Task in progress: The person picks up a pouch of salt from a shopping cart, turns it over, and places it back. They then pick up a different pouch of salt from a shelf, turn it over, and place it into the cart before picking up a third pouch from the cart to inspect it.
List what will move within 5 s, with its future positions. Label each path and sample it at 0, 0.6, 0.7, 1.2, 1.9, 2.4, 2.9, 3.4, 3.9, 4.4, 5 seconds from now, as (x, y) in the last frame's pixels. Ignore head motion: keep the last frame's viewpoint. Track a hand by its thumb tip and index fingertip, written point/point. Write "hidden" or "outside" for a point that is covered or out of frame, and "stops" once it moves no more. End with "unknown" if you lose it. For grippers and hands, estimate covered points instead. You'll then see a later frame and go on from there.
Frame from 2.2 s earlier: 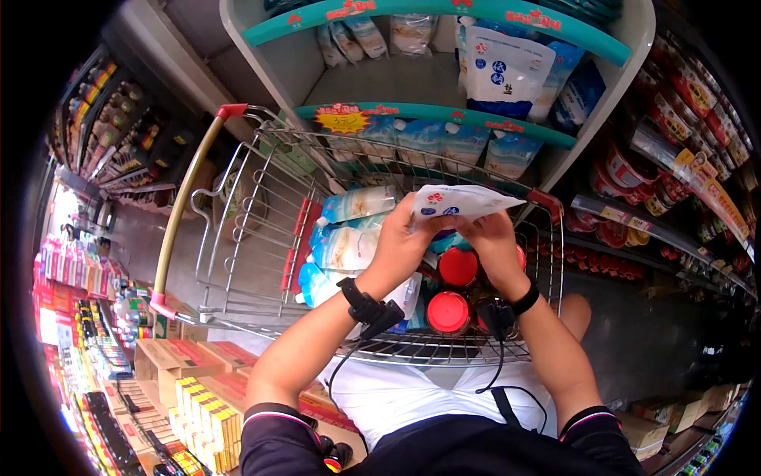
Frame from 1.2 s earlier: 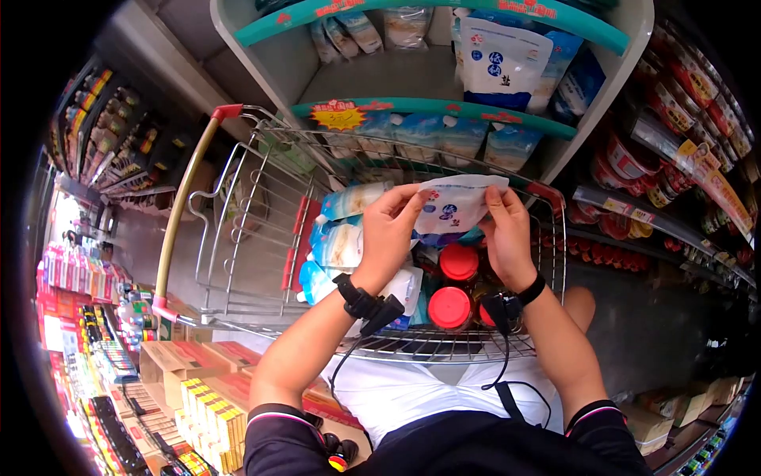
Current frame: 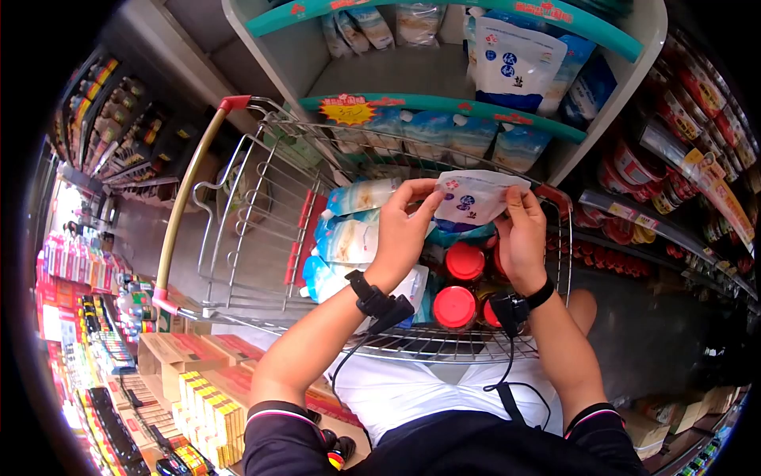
white and navy salt pouch: (472, 201) (460, 210) (461, 203) (447, 196) (455, 196) (461, 206) (459, 210) (454, 208) (460, 211) (474, 211) (468, 211)
left hand: (441, 195)/(439, 186) (435, 197)/(433, 193) (430, 193)/(429, 190) (418, 183)/(415, 181) (424, 183)/(420, 181) (427, 185)/(428, 183) (426, 183)/(432, 195) (432, 188)/(440, 197) (439, 196)/(442, 210) (441, 200)/(443, 197) (430, 189)/(431, 181)
right hand: (517, 190)/(504, 187) (500, 197)/(486, 195) (509, 192)/(495, 188) (476, 202)/(467, 195) (483, 199)/(481, 202) (503, 194)/(497, 199) (501, 197)/(495, 201) (501, 192)/(492, 195) (489, 196)/(487, 195) (503, 190)/(502, 196) (507, 187)/(507, 185)

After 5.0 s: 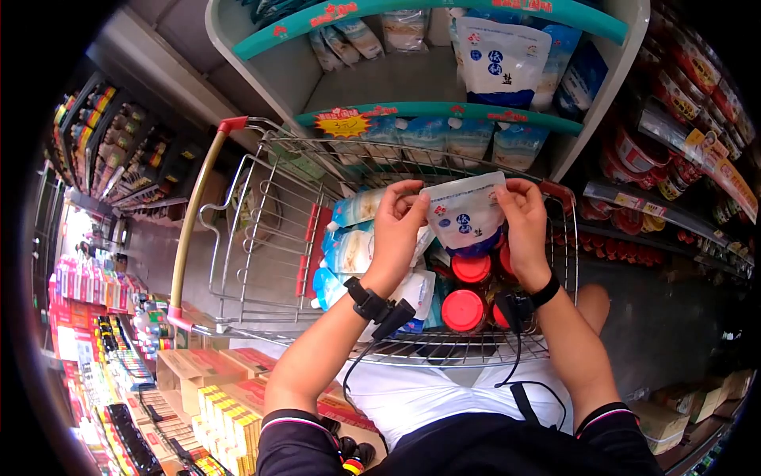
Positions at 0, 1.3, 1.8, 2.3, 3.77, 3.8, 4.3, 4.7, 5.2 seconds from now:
white and navy salt pouch: (465, 215) (458, 218) (463, 226) (463, 234) (464, 228) (464, 228) (460, 225) (462, 226) (462, 230)
left hand: (425, 197)/(426, 188) (429, 200)/(429, 198) (434, 205)/(433, 202) (453, 217)/(451, 212) (428, 198)/(437, 209) (428, 198)/(436, 209) (423, 200)/(430, 205) (436, 207)/(433, 207) (445, 211)/(443, 198)
right hand: (503, 188)/(503, 185) (489, 199)/(489, 189) (477, 214)/(475, 201) (474, 216)/(471, 208) (495, 187)/(485, 186) (496, 187)/(487, 184) (487, 197)/(487, 190) (482, 201)/(487, 185) (483, 205)/(486, 194)

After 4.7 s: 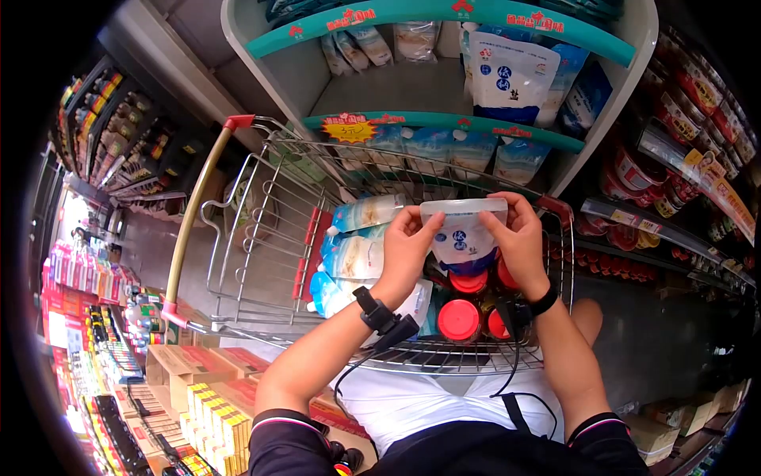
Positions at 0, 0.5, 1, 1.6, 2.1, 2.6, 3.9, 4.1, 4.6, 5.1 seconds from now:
left hand: (440, 217)/(436, 217) (448, 222)/(447, 209) (445, 227)/(452, 217) (457, 230)/(452, 217) (450, 225)/(452, 219) (459, 230)/(455, 224) (440, 219)/(438, 212) (434, 215)/(434, 208) (422, 211)/(423, 204) (448, 224)/(444, 208)
right hand: (485, 213)/(490, 198) (485, 217)/(489, 206) (491, 221)/(489, 218) (483, 228)/(488, 203) (477, 220)/(478, 208) (476, 225)/(476, 219) (486, 217)/(486, 212) (487, 215)/(487, 212) (484, 216)/(484, 213) (480, 222)/(480, 216)

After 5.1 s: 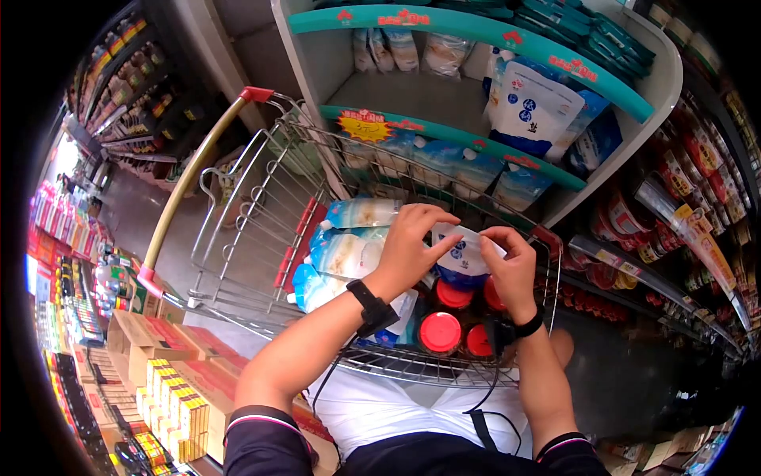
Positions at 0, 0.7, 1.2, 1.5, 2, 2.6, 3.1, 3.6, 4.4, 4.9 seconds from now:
white and navy salt pouch: (464, 256) (464, 258) (456, 254) (458, 253) (467, 250) (464, 247) (465, 252) (464, 253) (465, 214) (437, 72)
left hand: (454, 237)/(452, 221) (457, 239)/(455, 235) (440, 229)/(441, 226) (445, 230)/(445, 225) (447, 226)/(447, 232) (452, 229)/(449, 229) (454, 237)/(455, 235) (456, 237)/(456, 236) (439, 222)/(425, 209) (420, 95)/(412, 81)
right hand: (484, 240)/(483, 235) (494, 240)/(490, 233) (506, 231)/(502, 213) (483, 239)/(482, 227) (507, 222)/(501, 227) (503, 225)/(495, 227) (489, 235)/(483, 240) (487, 235)/(483, 237) (467, 244)/(469, 231) (443, 87)/(452, 85)

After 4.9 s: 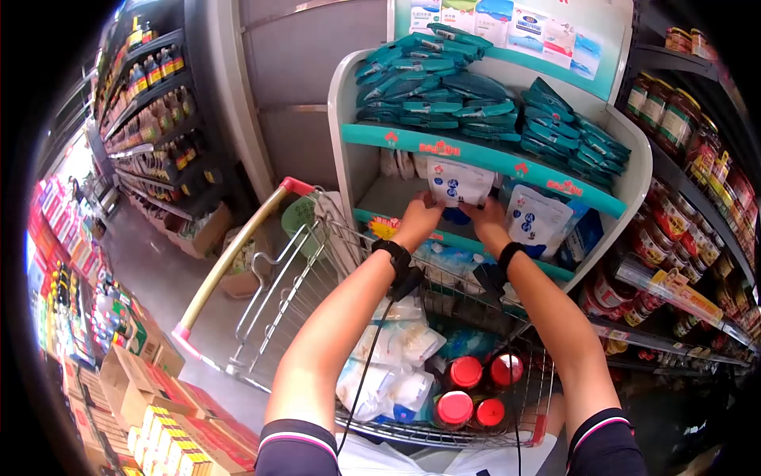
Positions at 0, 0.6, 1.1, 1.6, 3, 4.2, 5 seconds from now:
light blue spouted salt pouch: (414, 340) (414, 340) (414, 340) (410, 341) (476, 328) (464, 330) (495, 314)
left hand: (442, 209)/(435, 195) (459, 200)/(463, 188) (444, 244)/(443, 233) (404, 323)/(390, 319) (473, 332)/(469, 316) (460, 318)/(455, 310) (484, 353)/(473, 332)
right hand: (463, 206)/(468, 202) (470, 184)/(483, 168) (457, 295)/(458, 276) (421, 338)/(424, 342) (482, 341)/(486, 330) (468, 349)/(471, 336) (504, 330)/(502, 323)

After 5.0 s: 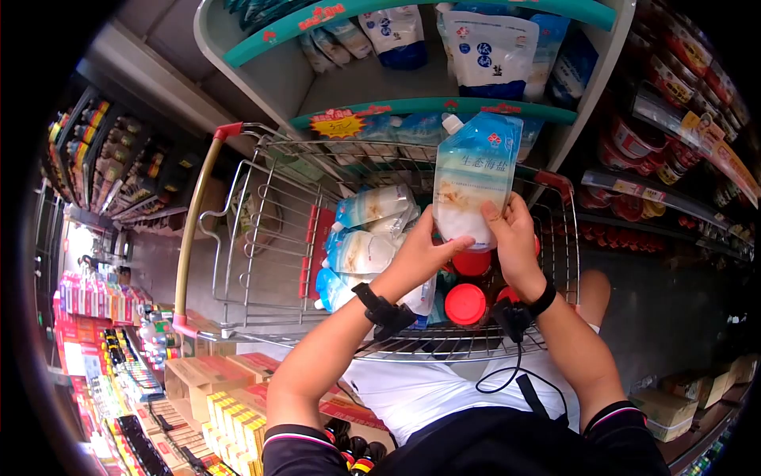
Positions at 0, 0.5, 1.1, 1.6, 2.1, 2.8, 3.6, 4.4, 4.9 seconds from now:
light blue spouted salt pouch: (474, 182) (442, 187) (423, 209) (419, 211) (408, 217) (417, 223) (442, 226) (485, 209) (484, 215)
left hand: (469, 238)/(453, 211) (453, 222)/(434, 197) (439, 216)/(451, 208) (436, 226)/(461, 204) (346, 191)/(441, 176) (371, 189)/(444, 194) (444, 216)/(436, 199) (460, 220)/(449, 196) (424, 197)/(445, 197)
right hand: (488, 202)/(488, 192) (471, 216)/(462, 203) (478, 210)/(467, 210) (479, 207)/(470, 206) (482, 205)/(474, 205) (482, 206)/(472, 205) (433, 268)/(438, 221) (528, 189)/(473, 185) (536, 187)/(470, 188)

